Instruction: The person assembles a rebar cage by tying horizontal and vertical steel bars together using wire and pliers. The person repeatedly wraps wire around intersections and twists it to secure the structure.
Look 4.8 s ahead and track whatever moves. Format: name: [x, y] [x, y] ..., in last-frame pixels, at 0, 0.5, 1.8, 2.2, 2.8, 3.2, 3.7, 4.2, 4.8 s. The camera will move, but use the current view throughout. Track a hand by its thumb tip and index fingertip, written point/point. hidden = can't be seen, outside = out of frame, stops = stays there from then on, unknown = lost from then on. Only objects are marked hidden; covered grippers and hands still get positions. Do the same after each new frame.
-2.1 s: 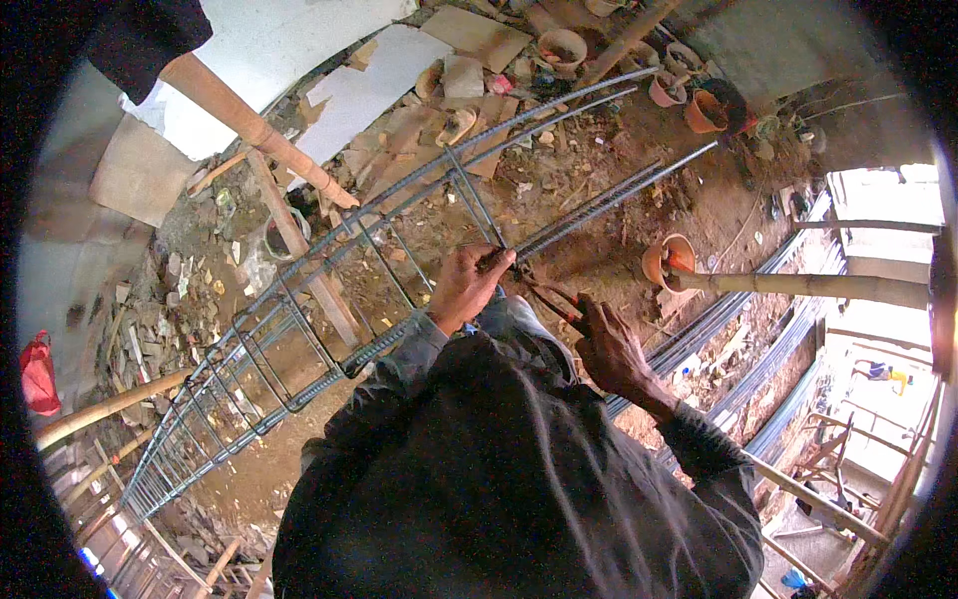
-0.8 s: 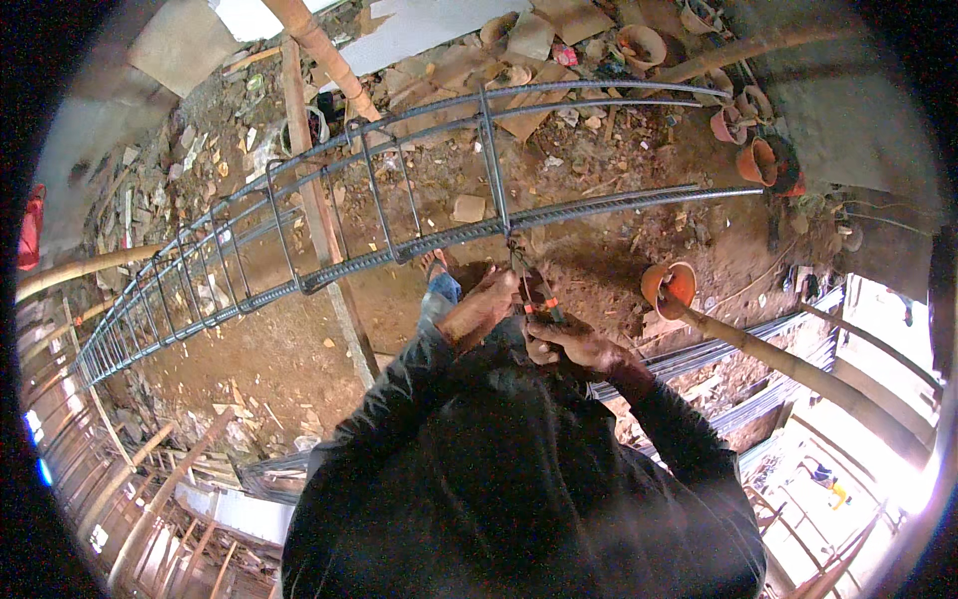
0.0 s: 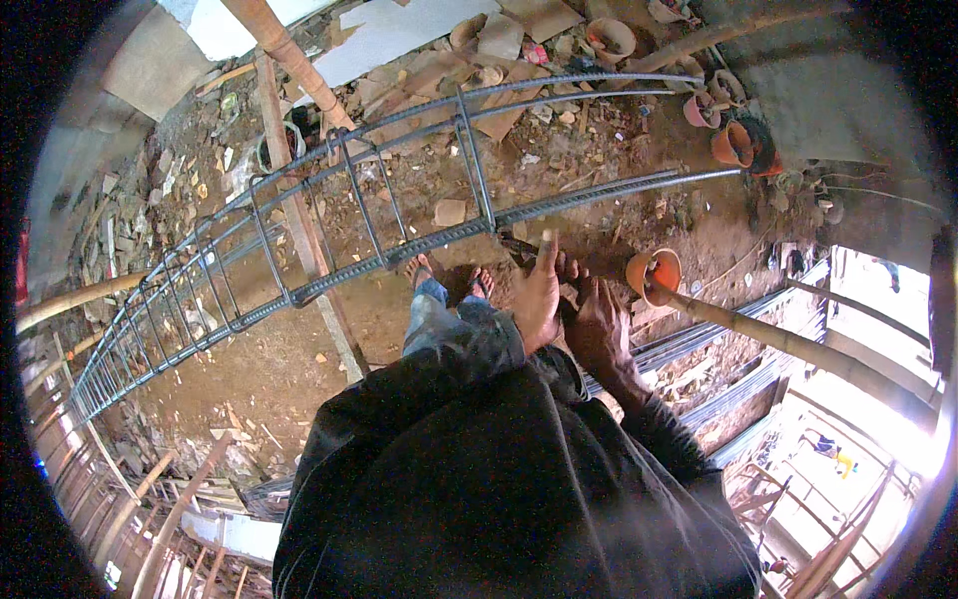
pliers with black and orange handles: [539, 267] [534, 262] [538, 262] [544, 276] [533, 280] [530, 271] [523, 287] [536, 287] [544, 217]
left hand: [546, 234]/[556, 235] [563, 245]/[570, 254] [550, 227]/[557, 252] [565, 260]/[569, 273] [553, 253]/[553, 272] [552, 255]/[558, 250] [499, 288]/[512, 277] [402, 271]/[414, 266] [377, 289]/[389, 280]
right hand: [563, 311]/[572, 273] [566, 299]/[564, 260] [563, 311]/[588, 274] [553, 308]/[550, 286] [550, 361]/[525, 335] [545, 320]/[547, 296] [555, 332]/[537, 322] [550, 343]/[533, 311] [551, 223]/[552, 223]

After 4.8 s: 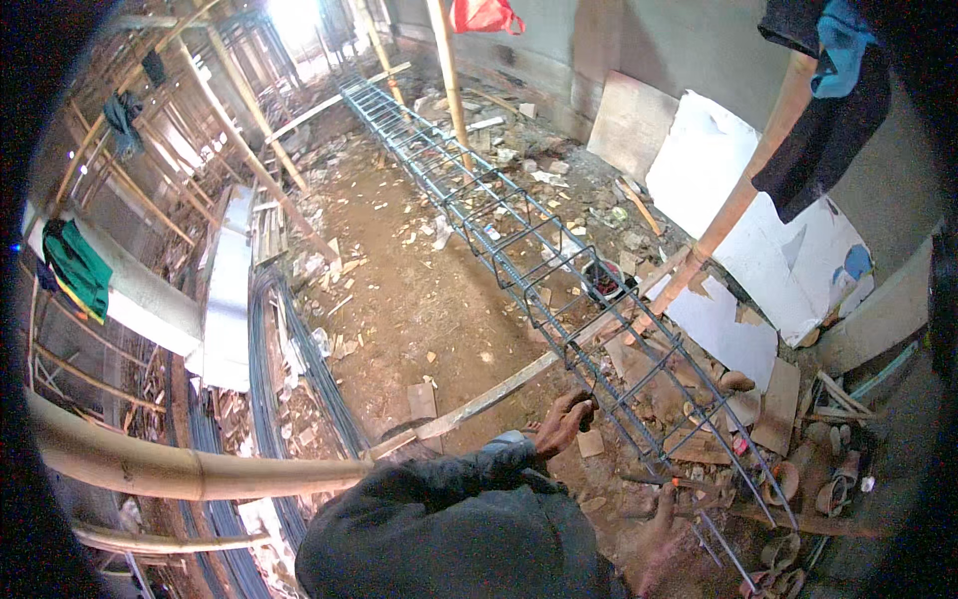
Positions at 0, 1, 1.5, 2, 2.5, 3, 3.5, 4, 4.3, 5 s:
piece of thin tie wire: hidden [589, 431] [598, 429] [631, 462] [663, 456] [690, 441] hidden hidden hidden hidden
left hand: [588, 401]/[593, 408] [592, 440]/[592, 447] [596, 425]/[600, 433] [629, 459]/[633, 456] [665, 447]/[660, 453] [667, 465]/[687, 442] [671, 397]/[662, 412] [654, 362]/[639, 366] [659, 371]/[647, 376] [671, 429]/[668, 421]
right hand: [669, 494]/[667, 496] [683, 477]/[686, 476] [671, 474]/[709, 472] [626, 473]/[632, 466] [669, 472]/[673, 467] [700, 445]/[702, 446] [728, 415]/[738, 416] [715, 404]/[718, 408] stops

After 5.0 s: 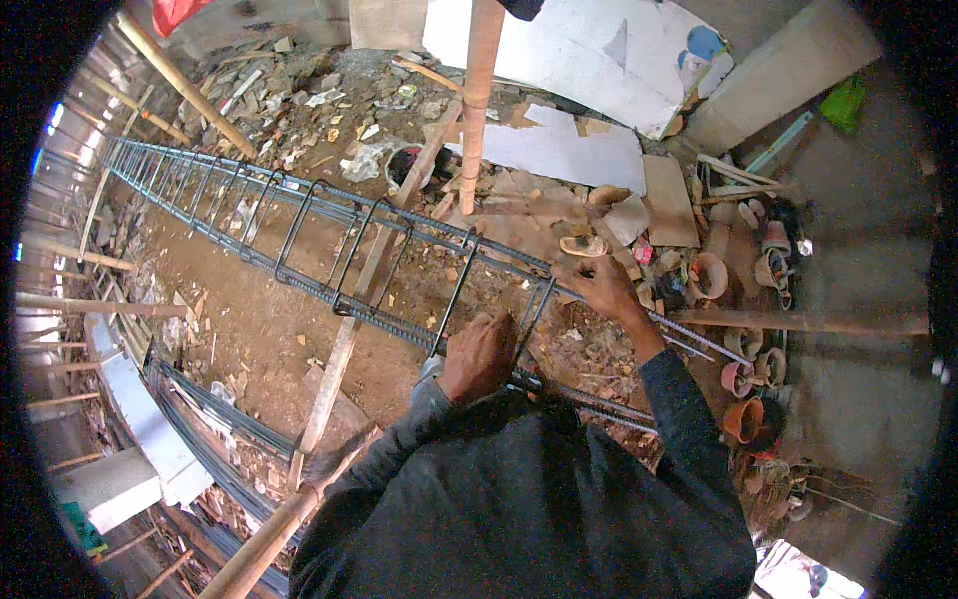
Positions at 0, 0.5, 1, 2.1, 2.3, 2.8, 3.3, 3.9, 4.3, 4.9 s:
pliers with black and orange handles: [542, 383] [542, 383] [542, 383] [634, 434] [648, 419] [593, 339] [553, 320] [551, 323] [600, 355] [619, 455]
left hand: [508, 335]/[501, 324] [500, 310]/[497, 310] [453, 284]/[448, 297] [494, 333]/[489, 329] [514, 351]/[508, 339] [529, 348]/[512, 347] [526, 347]/[514, 351] [524, 347]/[513, 351] [506, 317]/[508, 327] [486, 326]/[491, 308]
right hand: [555, 271]/[573, 271] [558, 269]/[572, 261] [609, 333]/[620, 321] [644, 461]/[648, 433] [650, 425]/[638, 395] [589, 337]/[576, 340] [555, 294]/[544, 302] [551, 297]/[540, 299] [596, 364]/[583, 359] [629, 439]/[623, 422]

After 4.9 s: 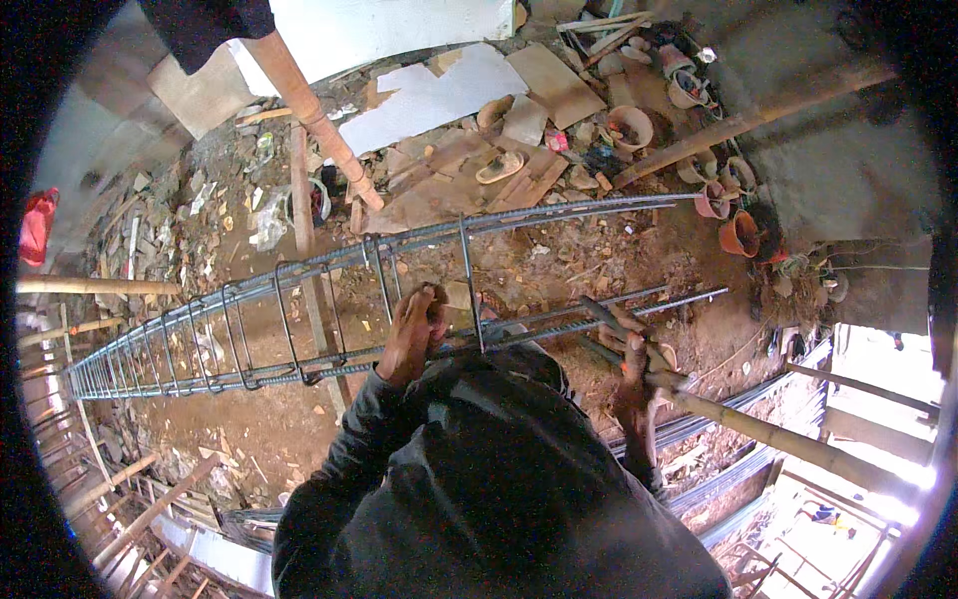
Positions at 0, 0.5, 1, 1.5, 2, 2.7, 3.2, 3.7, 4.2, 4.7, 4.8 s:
pliers with black and orange handles: [629, 356] [569, 317] [550, 309] stops
piece of thin tie wire: hidden hidden [453, 234] [453, 219] [465, 213] [467, 219] [470, 218] [477, 231] [475, 230] [470, 220] [469, 215]
left hand: [439, 308]/[434, 289] [437, 255]/[450, 258] [455, 238]/[460, 227] [457, 238]/[457, 233] [469, 240]/[465, 234] [467, 229]/[464, 229] [467, 227]/[466, 231] [461, 218]/[470, 233] [458, 219]/[462, 233] stops
right hand: [630, 334]/[617, 319] [560, 336]/[575, 300] [499, 206]/[485, 181] [468, 208]/[457, 199] [480, 195]/[474, 180] [487, 205]/[482, 199] [495, 210]/[484, 207] [510, 254]/[490, 238] [501, 222]/[494, 193] [473, 202]/[464, 214] [472, 200]/[463, 206]

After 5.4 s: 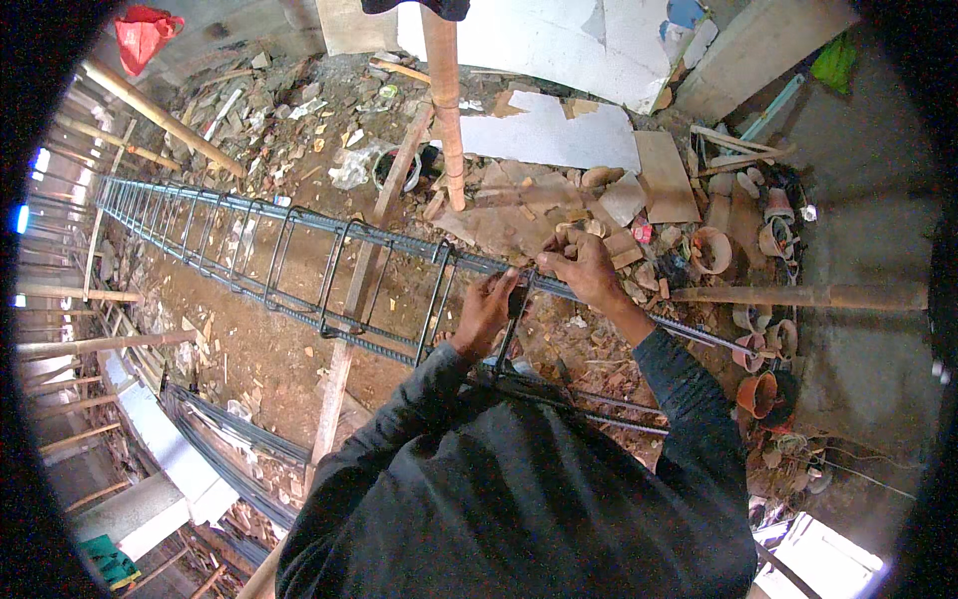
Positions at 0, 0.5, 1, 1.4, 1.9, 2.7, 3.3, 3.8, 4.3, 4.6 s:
pliers with black and orange handles: [567, 382] [567, 382] [567, 382] [567, 382] [567, 382] [573, 394] [674, 438] [597, 255] [565, 236] [564, 239]
left hand: [514, 274]/[519, 277] [499, 302]/[510, 282] [530, 265]/[523, 262] [519, 273]/[511, 255] [517, 276]/[528, 274] [511, 279]/[520, 277] [515, 278]/[530, 275] [521, 283]/[537, 283] [531, 285]/[544, 286] [533, 285]/[550, 288]
right hand: [539, 259]/[545, 246] [545, 268]/[552, 263] [550, 278]/[550, 270] [543, 268]/[538, 254] [535, 258]/[544, 246] [572, 418]/[567, 414] [660, 434]/[673, 428] [635, 269]/[613, 229] [633, 229]/[585, 230] [624, 233]/[592, 233]

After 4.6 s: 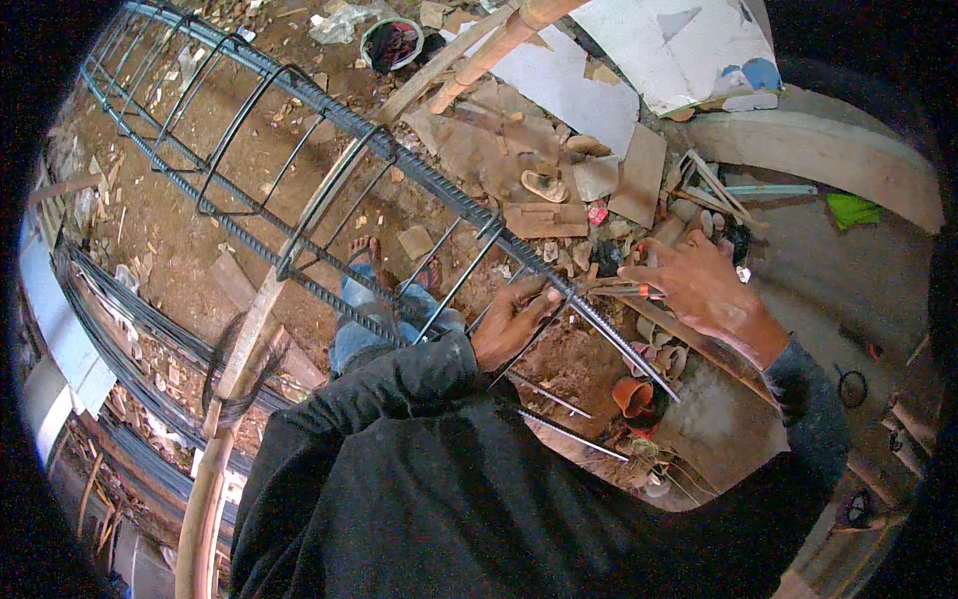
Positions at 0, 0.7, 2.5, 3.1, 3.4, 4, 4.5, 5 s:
pliers with black and orange handles: [632, 288] [636, 274] [635, 288] [633, 280] [631, 274] [633, 298] [645, 319] [672, 362]
piece of thin tie wire: [576, 291] [575, 290] [577, 291] [571, 280] [568, 273] [568, 277] [553, 267] hidden
left hand: [559, 295]/[564, 296] [556, 294]/[560, 289] [564, 306]/[560, 281] [561, 296]/[555, 264] [559, 293]/[555, 260] [563, 290]/[555, 259] [564, 286]/[553, 255] [498, 354]/[489, 324]
right hand: [667, 295]/[636, 273] [667, 282]/[652, 244] [665, 303]/[648, 266] [672, 275]/[654, 236] [662, 280]/[655, 242] [651, 303]/[666, 300] [652, 311]/[639, 288] [658, 348]/[653, 327]

